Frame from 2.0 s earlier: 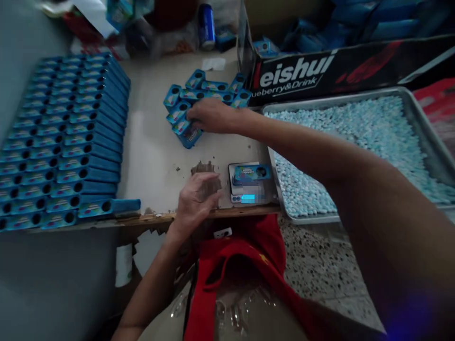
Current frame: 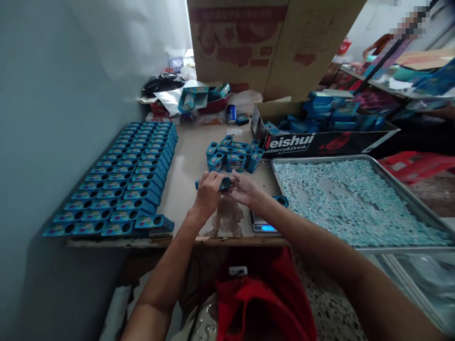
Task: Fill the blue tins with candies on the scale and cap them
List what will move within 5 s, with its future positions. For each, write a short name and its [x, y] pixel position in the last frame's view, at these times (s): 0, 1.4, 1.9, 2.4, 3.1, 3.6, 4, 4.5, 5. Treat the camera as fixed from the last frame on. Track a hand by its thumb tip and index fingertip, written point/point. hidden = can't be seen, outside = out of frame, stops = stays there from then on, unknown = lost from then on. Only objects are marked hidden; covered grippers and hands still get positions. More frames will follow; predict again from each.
blue candy tin: [219, 184] [212, 189] [166, 202] [161, 213] [174, 204] stops
blue candy tin: [277, 204] [277, 204] [277, 204] [277, 204] [277, 204] [273, 201] [294, 187] [285, 182] [190, 179]
left hand: [216, 185]/[226, 179] [214, 191]/[208, 180] [166, 202]/[167, 196] [170, 215]/[173, 208] [192, 202]/[183, 198] [270, 209]/[261, 190] [283, 191]/[295, 189] [283, 190]/[277, 179] [187, 184]/[183, 174]
right hand: [228, 169]/[226, 175] [236, 179]/[237, 174] [319, 190]/[318, 191] [318, 221]/[316, 192] [319, 202]/[323, 205] [324, 193]/[322, 196] [310, 182]/[304, 186] [308, 187]/[305, 184] [289, 190]/[286, 187]

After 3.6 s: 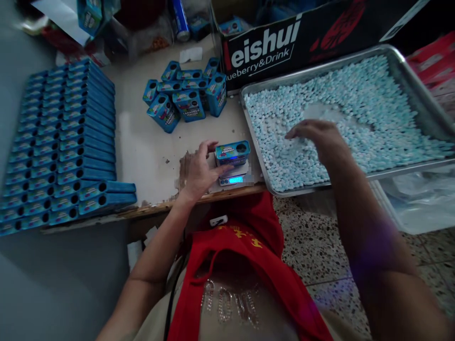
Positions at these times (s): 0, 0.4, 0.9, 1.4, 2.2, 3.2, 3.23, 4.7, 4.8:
blue candy tin: [232, 154] [251, 132] [239, 128] [113, 153] [115, 185] [104, 176] stops
blue candy tin: [189, 104] [189, 104] [189, 104] [189, 104] [206, 119] [230, 154] [230, 154] [285, 133] [279, 132]
left hand: [231, 164]/[219, 143] [240, 140]/[256, 134] [243, 138]/[235, 124] [112, 159]/[108, 146] [124, 181]/[125, 175] [176, 160]/[172, 160] [176, 162]/[172, 162] [285, 142]/[284, 125] [281, 144]/[277, 126]
right hand: [294, 131]/[292, 136] [276, 120]/[268, 127] [275, 127]/[273, 124] [253, 136]/[251, 132] [214, 120]/[221, 126] [279, 176]/[269, 166] [279, 173]/[270, 166] [337, 60]/[303, 82] [355, 63]/[327, 86]

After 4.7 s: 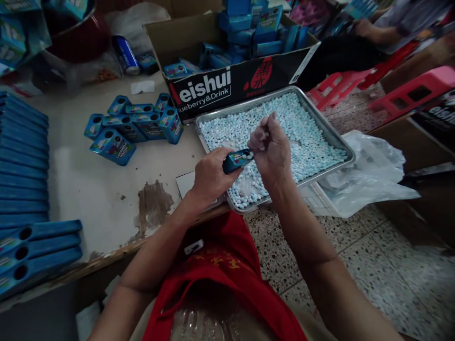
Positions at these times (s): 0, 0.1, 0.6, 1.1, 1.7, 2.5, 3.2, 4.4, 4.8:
blue candy tin: [238, 160] [233, 159] [184, 188] [185, 189] [185, 189] [191, 182] [12, 240] [50, 221] [50, 221]
blue candy tin: [171, 125] [171, 125] [171, 125] [171, 125] [171, 125] [171, 125] [176, 136] [190, 182] [190, 182]
left hand: [240, 167]/[236, 154] [237, 169]/[230, 155] [192, 192]/[181, 182] [157, 206]/[142, 189] [147, 214]/[139, 202] [191, 187]/[195, 174] [46, 228]/[54, 218] unknown
right hand: [257, 111]/[241, 122] [272, 109]/[260, 123] [251, 158]/[254, 153] [224, 164]/[230, 165] [197, 180]/[200, 172] [213, 158]/[209, 152] [183, 137]/[185, 130] [256, 173]/[254, 147] [250, 149]/[255, 153]

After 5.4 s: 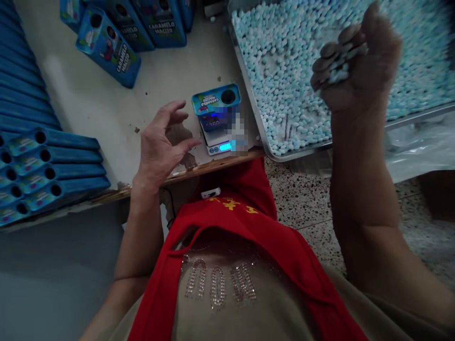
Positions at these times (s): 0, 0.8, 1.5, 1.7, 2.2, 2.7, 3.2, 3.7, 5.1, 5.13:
blue candy tin: [217, 108] [280, 30] [289, 48] [272, 48] [210, 110] [213, 112] [213, 112] [214, 109] [245, 51] [247, 52]
left hand: [205, 149]/[183, 103] [268, 69]/[273, 18] [279, 76]/[282, 42] [265, 71]/[251, 36] [221, 125]/[201, 98] [166, 118]/[147, 108] [185, 123]/[171, 117] [223, 122]/[210, 101] [243, 76]/[238, 40] [243, 77]/[238, 40]

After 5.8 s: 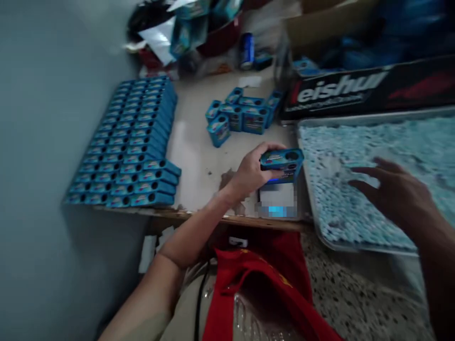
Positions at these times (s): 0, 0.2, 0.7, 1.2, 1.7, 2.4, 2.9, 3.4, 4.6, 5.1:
blue candy tin: [281, 164] [202, 136] [159, 154] [173, 157] [167, 149] stops
blue candy tin: [219, 130] [219, 130] [217, 132] [264, 155] [290, 178] [290, 178] [290, 178] [335, 166] [292, 173] [287, 181]
left hand: [278, 167]/[282, 149] [202, 146]/[201, 127] [165, 162]/[159, 150] [176, 155]/[173, 142] [206, 156]/[197, 117] [250, 178]/[240, 156] [275, 199]/[260, 160] [325, 175]/[331, 157] [293, 180]/[287, 163] [269, 184]/[255, 154]
right hand: [349, 173]/[343, 169] [314, 160]/[313, 157] [224, 130]/[222, 127] [264, 152]/[268, 152] [336, 184]/[338, 172] [348, 177]/[349, 181] [387, 162]/[357, 168] [441, 137]/[388, 145] [383, 181]/[386, 176] [377, 170]/[386, 175]

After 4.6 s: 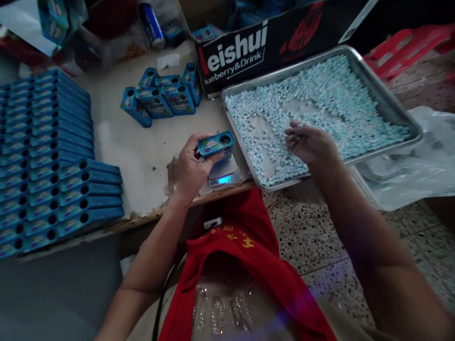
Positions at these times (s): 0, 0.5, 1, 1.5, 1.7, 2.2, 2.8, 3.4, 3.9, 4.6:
blue candy tin: [215, 147] [215, 156] [215, 156] [215, 156] [215, 156] [215, 156] [215, 156] [217, 155] [172, 142] [92, 168]
left hand: [224, 153]/[214, 139] [204, 164]/[187, 140] [182, 161]/[165, 141] [201, 170]/[183, 148] [209, 170]/[194, 149] [197, 171]/[183, 149] [219, 170]/[205, 139] [218, 166]/[206, 142] [178, 145]/[174, 129] [101, 164]/[108, 156]
right hand: [291, 131]/[293, 126] [284, 123]/[287, 125] [275, 127]/[273, 126] [236, 135]/[233, 133] [228, 145]/[220, 145] [235, 138]/[223, 141] [263, 136]/[262, 130] [218, 135]/[224, 142] [232, 127]/[247, 130] [133, 116]/[140, 113]

